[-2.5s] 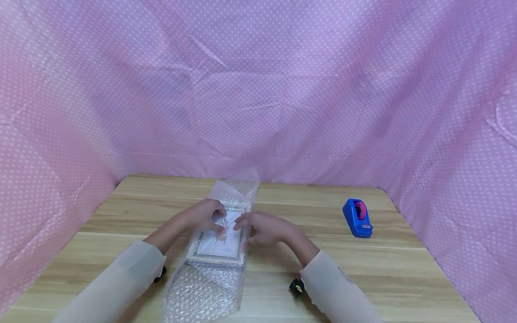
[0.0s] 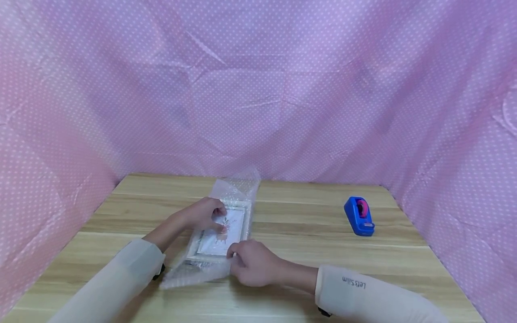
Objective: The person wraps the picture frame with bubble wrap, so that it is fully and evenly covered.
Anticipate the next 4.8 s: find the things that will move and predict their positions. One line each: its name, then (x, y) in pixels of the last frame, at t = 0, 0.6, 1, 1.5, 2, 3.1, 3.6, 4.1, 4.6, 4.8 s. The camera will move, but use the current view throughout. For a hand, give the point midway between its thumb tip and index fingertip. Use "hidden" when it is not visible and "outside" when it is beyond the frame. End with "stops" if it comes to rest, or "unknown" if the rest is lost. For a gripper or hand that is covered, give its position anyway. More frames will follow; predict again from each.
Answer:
right hand: (228, 265) (224, 277) (228, 275) (221, 275) (227, 267) (235, 254) stops

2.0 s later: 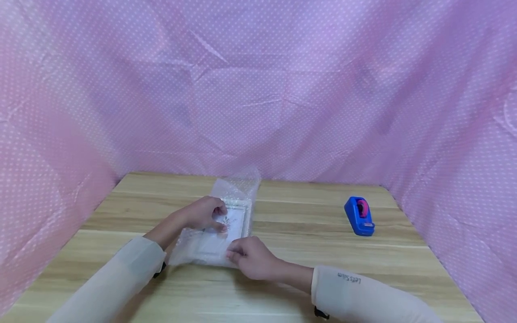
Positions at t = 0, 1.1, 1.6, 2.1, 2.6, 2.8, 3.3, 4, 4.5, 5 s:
right hand: (227, 264) (234, 251) (234, 250) (234, 250) (234, 249) (233, 249) (230, 251) (221, 268) unknown

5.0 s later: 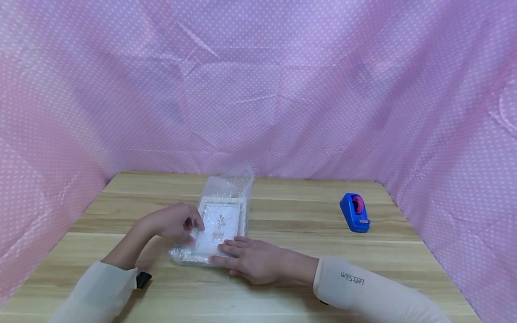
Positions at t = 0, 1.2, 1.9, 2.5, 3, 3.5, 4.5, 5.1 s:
white picture frame: (218, 231) (217, 229) (218, 228) (219, 230) (219, 229) (219, 230) (218, 242) (218, 243)
bubble wrap sheet: (219, 224) (218, 223) (219, 222) (220, 223) (219, 222) (218, 226) (216, 246) (217, 246)
left hand: (193, 240) (196, 248) (196, 248) (195, 249) (196, 249) (195, 250) (194, 261) (193, 261)
right hand: (216, 270) (218, 266) (244, 191) (241, 193) (240, 174) (237, 187) (239, 238) (243, 245)

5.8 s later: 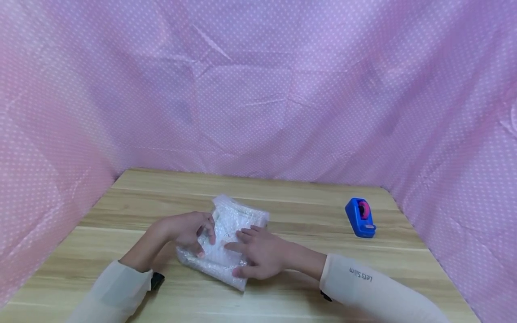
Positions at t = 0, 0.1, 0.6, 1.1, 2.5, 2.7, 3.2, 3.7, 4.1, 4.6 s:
left hand: (204, 253) (203, 253) (203, 254) (206, 256) (218, 234) (218, 232) (217, 232) (218, 237) stops
right hand: (225, 258) (226, 258) (228, 262) (228, 277) (239, 251) stops

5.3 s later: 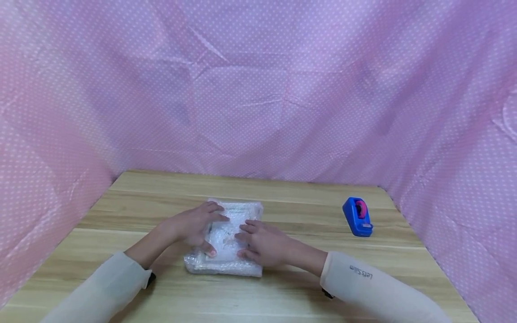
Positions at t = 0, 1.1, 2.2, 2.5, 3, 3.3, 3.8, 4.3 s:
right hand: (234, 247) (340, 207) (365, 223) (366, 224) (370, 225) (370, 225) (369, 231) (370, 233)

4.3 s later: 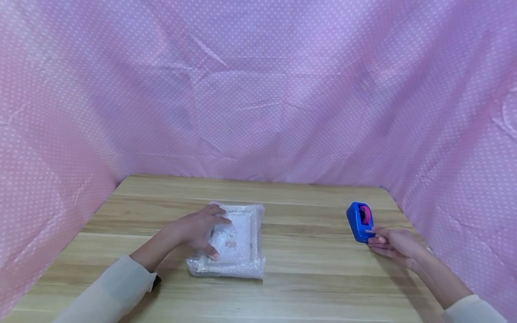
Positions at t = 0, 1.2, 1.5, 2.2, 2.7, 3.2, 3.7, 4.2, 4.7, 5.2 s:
piece of clear tape: (372, 227) (368, 223) (368, 228) (370, 233) (371, 232) (371, 234) (362, 241) (330, 241) (301, 228) (270, 221)
right hand: (372, 234) (370, 231) (370, 237) (371, 239) (373, 243) (372, 242) (362, 247) (329, 247) (299, 231) (271, 226)

